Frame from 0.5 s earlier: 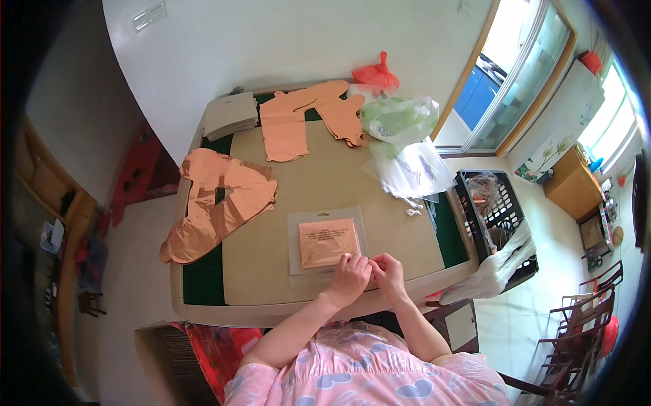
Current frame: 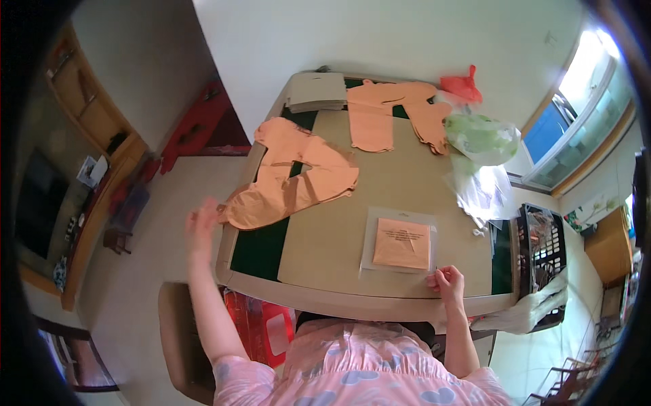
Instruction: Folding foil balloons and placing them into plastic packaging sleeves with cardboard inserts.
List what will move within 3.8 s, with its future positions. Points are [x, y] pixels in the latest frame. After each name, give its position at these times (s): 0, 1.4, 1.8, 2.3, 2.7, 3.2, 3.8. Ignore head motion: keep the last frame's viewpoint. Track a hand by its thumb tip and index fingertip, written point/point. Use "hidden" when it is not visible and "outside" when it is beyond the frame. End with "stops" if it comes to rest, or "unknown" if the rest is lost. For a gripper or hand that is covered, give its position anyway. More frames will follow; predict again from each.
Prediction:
clear plastic sleeve with folded rose-gold balloon: [401, 244] [385, 250] [386, 250] [388, 246] [385, 246] [387, 246] [246, 262]
left hand: [199, 211]/[205, 204] [360, 274]/[359, 271] [356, 271]/[356, 265] [356, 270]/[357, 263] [355, 271]/[357, 263] [378, 218]/[378, 213] [210, 265]/[213, 252]
right hand: [435, 270]/[435, 273] [420, 271]/[425, 265] [429, 267]/[433, 256] [380, 293]/[373, 272] [410, 285]/[408, 266] [416, 280]/[416, 262] [431, 278]/[430, 262]

